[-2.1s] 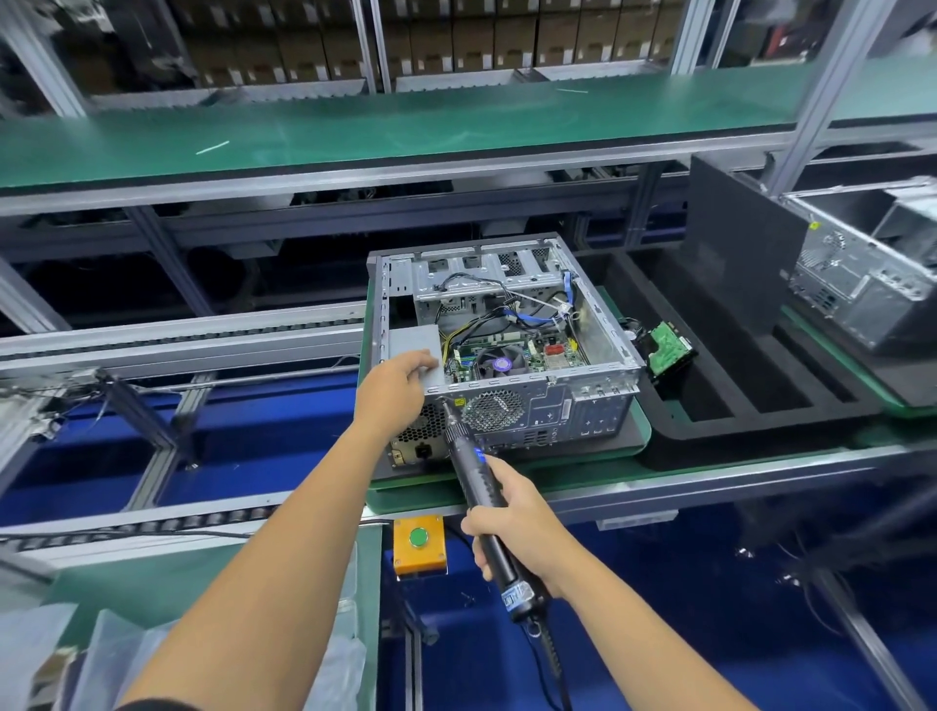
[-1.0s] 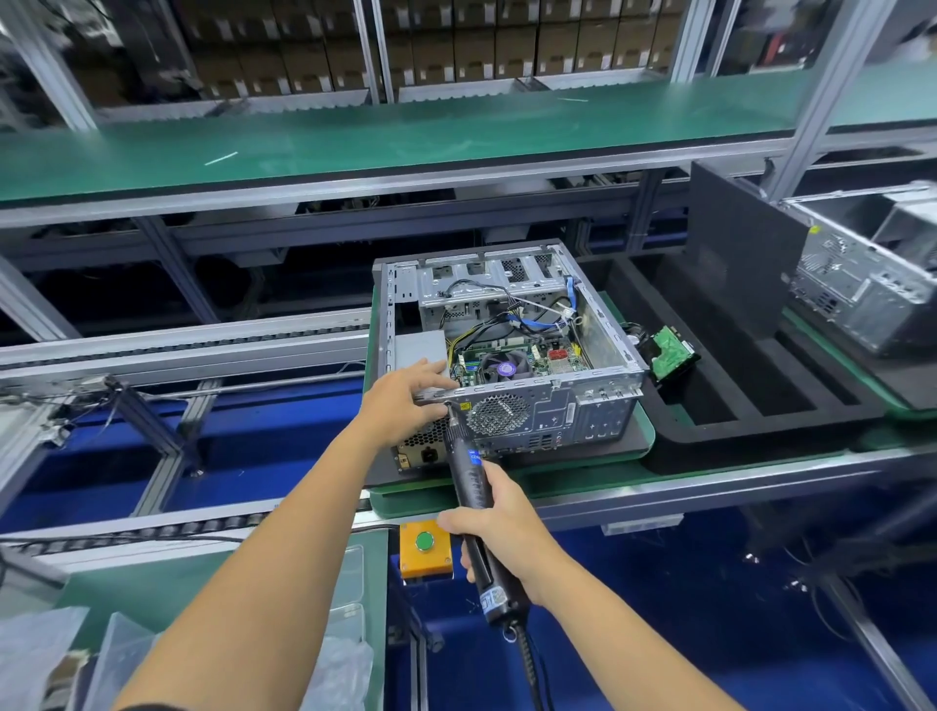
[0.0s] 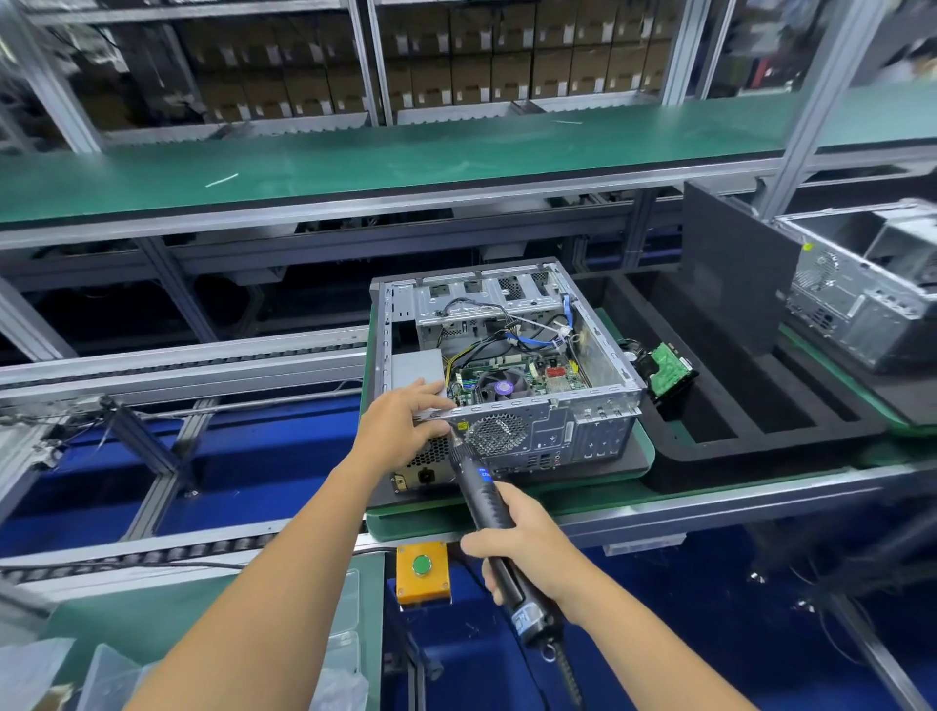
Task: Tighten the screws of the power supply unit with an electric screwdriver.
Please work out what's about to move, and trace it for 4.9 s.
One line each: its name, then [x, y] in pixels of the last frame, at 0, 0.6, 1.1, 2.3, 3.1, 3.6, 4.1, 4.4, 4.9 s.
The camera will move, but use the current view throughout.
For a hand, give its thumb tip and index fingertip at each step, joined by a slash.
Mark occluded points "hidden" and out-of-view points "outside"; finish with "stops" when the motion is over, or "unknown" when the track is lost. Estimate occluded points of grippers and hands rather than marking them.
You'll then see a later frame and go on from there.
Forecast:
black electric screwdriver: [496, 534] [532, 450] [686, 379] [725, 382] [726, 399] stops
left hand: [448, 423]/[455, 399] [457, 360]/[465, 377] [632, 295]/[641, 313] [675, 414]/[679, 427] [668, 418]/[662, 415] [660, 419]/[658, 421] [663, 418]/[662, 422] [669, 416]/[668, 419] [675, 412]/[679, 411]
right hand: [462, 547]/[463, 496] [503, 461]/[502, 409] [670, 386]/[672, 327] [717, 394]/[704, 363] [717, 403]/[703, 378] stops

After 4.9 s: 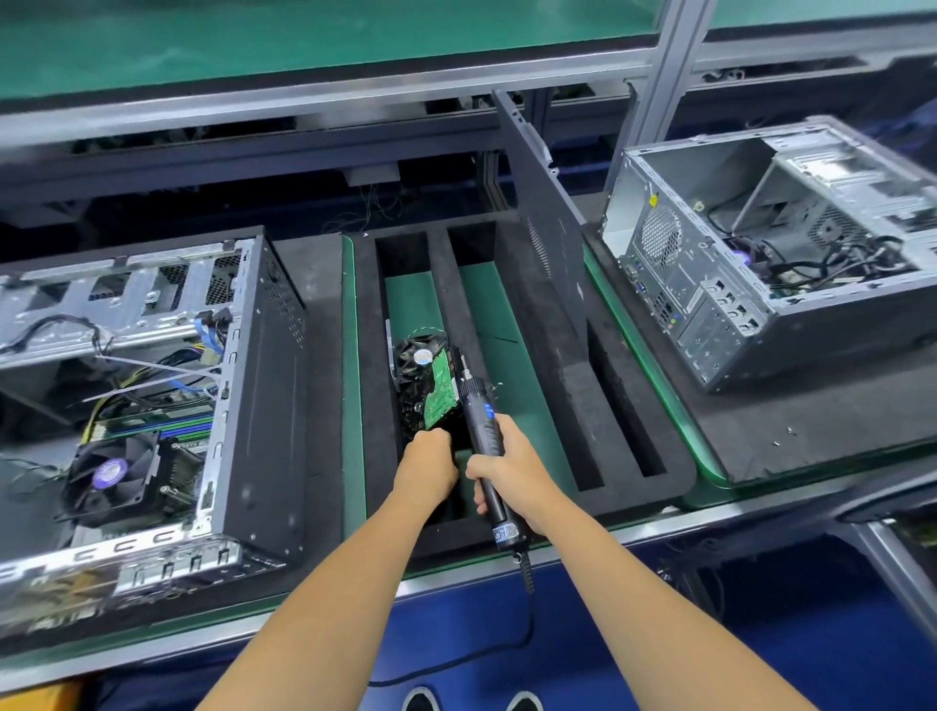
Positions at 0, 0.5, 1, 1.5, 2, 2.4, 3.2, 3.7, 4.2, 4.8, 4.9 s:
black electric screwdriver: [489, 457] [490, 459] [489, 458] [489, 458] [490, 458] [490, 458] [443, 500] [93, 652] outside outside outside
small silver screw: hidden hidden hidden hidden hidden hidden [404, 346] [97, 358] outside outside outside
left hand: [440, 460]/[444, 460] [435, 465]/[442, 463] [446, 466]/[451, 461] [434, 469]/[443, 469] [443, 462]/[449, 466] [461, 452]/[469, 452] [406, 327]/[406, 324] [103, 345]/[104, 353] outside outside outside
right hand: [468, 468]/[466, 428] [468, 470]/[469, 424] [469, 468]/[469, 422] [469, 468]/[469, 425] [470, 467]/[468, 424] [470, 469]/[470, 430] [413, 511]/[418, 434] [52, 657]/[14, 540] outside outside outside

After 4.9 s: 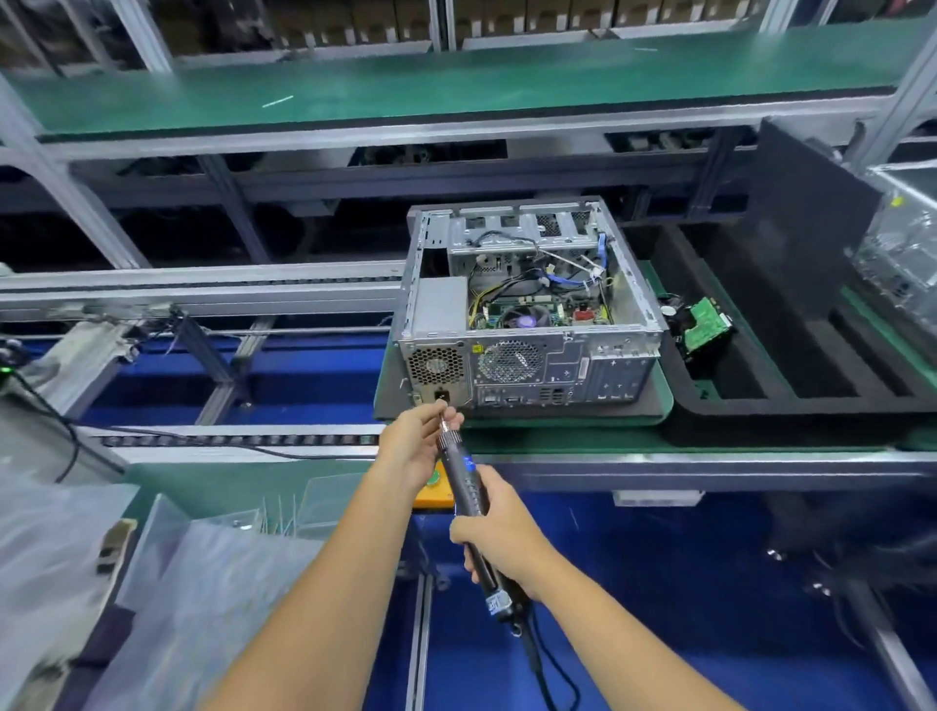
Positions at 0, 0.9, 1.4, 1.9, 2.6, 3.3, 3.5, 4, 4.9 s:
black electric screwdriver: [474, 519] [423, 495] [422, 494] [419, 494] [421, 488] [532, 486] [607, 468] [745, 360] [771, 332]
small silver screw: [442, 416] [414, 406] [416, 406] [416, 407] [416, 399] hidden hidden hidden hidden
left hand: [448, 404]/[448, 405] [419, 401]/[424, 402] [420, 401]/[423, 403] [420, 401]/[423, 403] [418, 399]/[421, 399] [523, 383]/[539, 398] [608, 348]/[627, 371] [724, 260]/[732, 271] [705, 346]/[704, 347]
right hand: [454, 527]/[452, 477] [396, 514]/[409, 460] [394, 510]/[411, 457] [393, 509]/[404, 462] [396, 500]/[411, 457] [509, 489]/[517, 467] [579, 460]/[585, 438] [716, 357]/[735, 338] [747, 326]/[756, 316]

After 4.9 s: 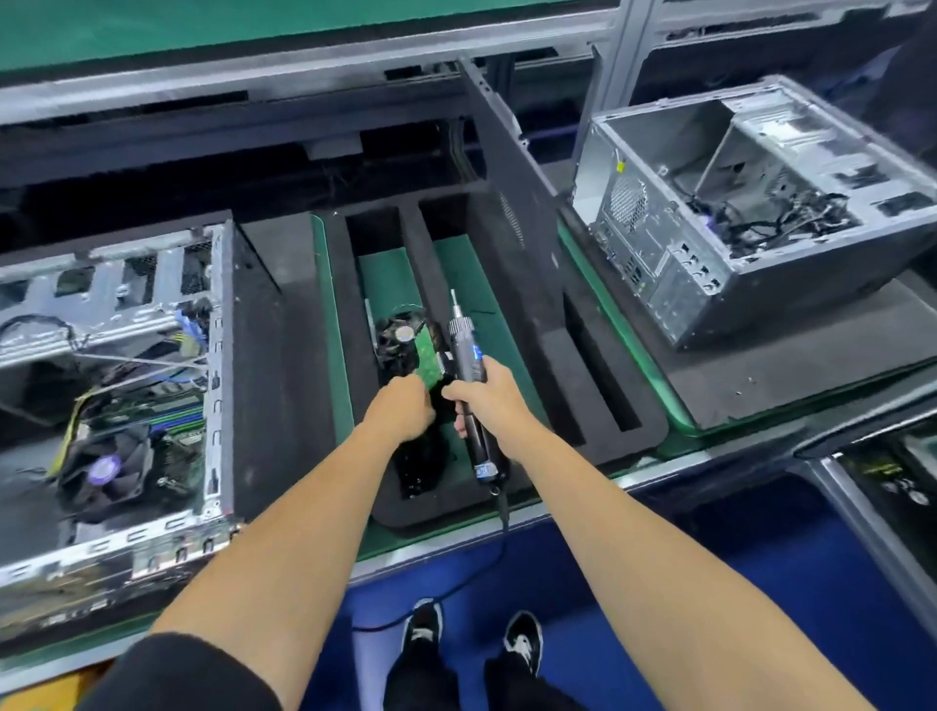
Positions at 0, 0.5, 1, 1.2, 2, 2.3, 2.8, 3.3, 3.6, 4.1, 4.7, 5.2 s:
left hand: [422, 408]/[416, 413] [424, 427]/[436, 411] [432, 423]/[439, 421] [430, 426]/[437, 421] [432, 425]/[440, 418] [419, 438]/[425, 438] [427, 437]/[429, 436] [424, 439]/[430, 437] [431, 441]/[438, 435] [429, 419]/[448, 429] [436, 398]/[447, 398] [421, 322]/[426, 314]
right hand: [445, 394]/[455, 377] [446, 397]/[455, 384] [450, 396]/[454, 385] [448, 395]/[454, 380] [449, 395]/[456, 386] [448, 396]/[457, 385] [449, 397]/[459, 387] [448, 399]/[458, 390] [450, 397]/[458, 388] [449, 398]/[457, 389] [447, 397]/[452, 386] [427, 410]/[436, 375]

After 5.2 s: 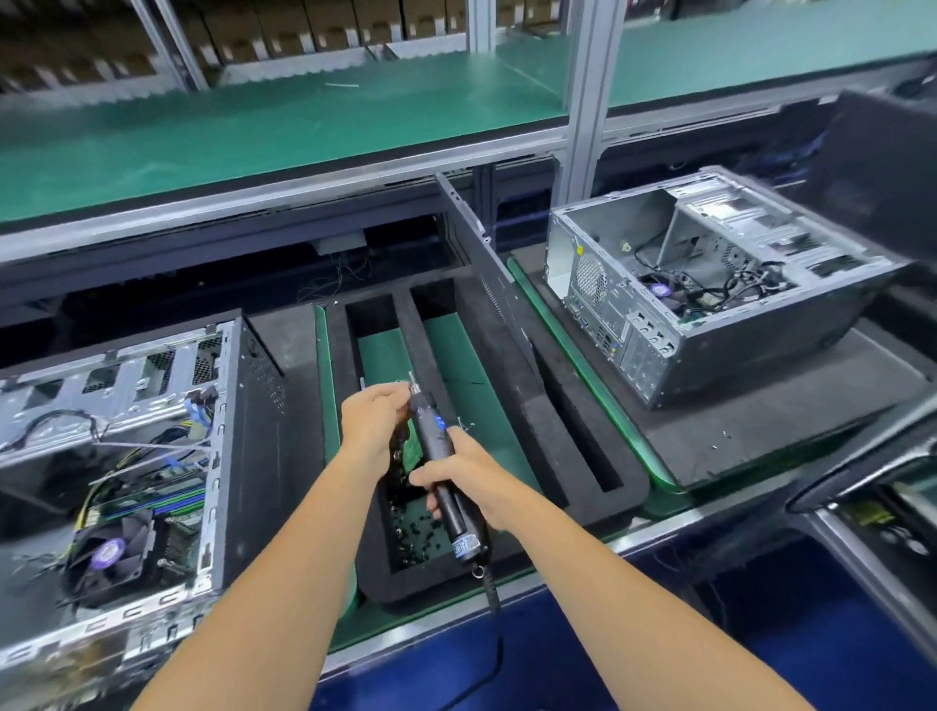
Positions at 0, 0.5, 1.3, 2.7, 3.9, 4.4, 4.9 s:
black electric screwdriver: [445, 472] [360, 513] outside outside outside outside outside
small silver screw: hidden [345, 370] outside outside outside outside outside
left hand: [406, 396]/[410, 389] [346, 368]/[345, 373] outside outside outside outside outside
right hand: [409, 478]/[418, 444] [320, 525]/[336, 481] outside outside outside outside outside

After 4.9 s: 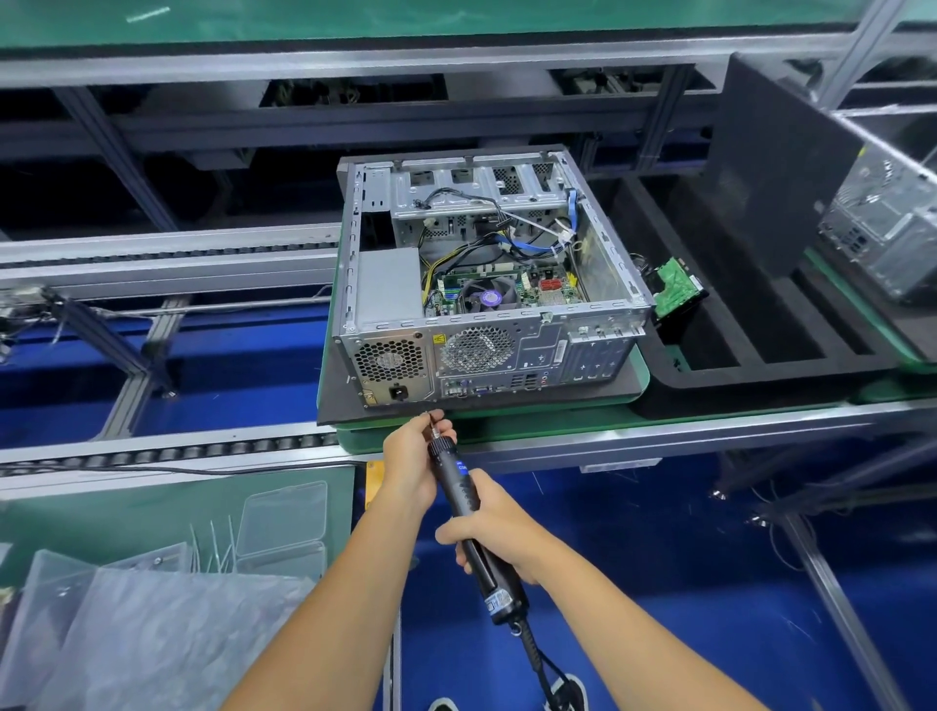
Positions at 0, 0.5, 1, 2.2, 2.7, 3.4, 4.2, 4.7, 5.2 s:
black electric screwdriver: [471, 523] [455, 504] [454, 502] [449, 499] [453, 512] [460, 504] [453, 501] [454, 501] [467, 507]
small silver screw: [430, 418] [423, 390] [426, 386] [426, 383] [428, 388] [431, 395] [426, 390] [428, 393] [434, 392]
left hand: [431, 415]/[444, 415] [423, 385]/[436, 383] [428, 383]/[436, 379] [428, 384]/[431, 381] [413, 401]/[418, 405] [432, 393]/[437, 391] [427, 389]/[429, 385] [422, 385]/[431, 385] [429, 375]/[439, 389]
right hand: [436, 537]/[446, 496] [429, 532]/[427, 460] [431, 529]/[429, 462] [421, 522]/[424, 465] [429, 536]/[425, 481] [435, 525]/[434, 473] [428, 517]/[428, 469] [430, 520]/[428, 469] [445, 531]/[438, 472]

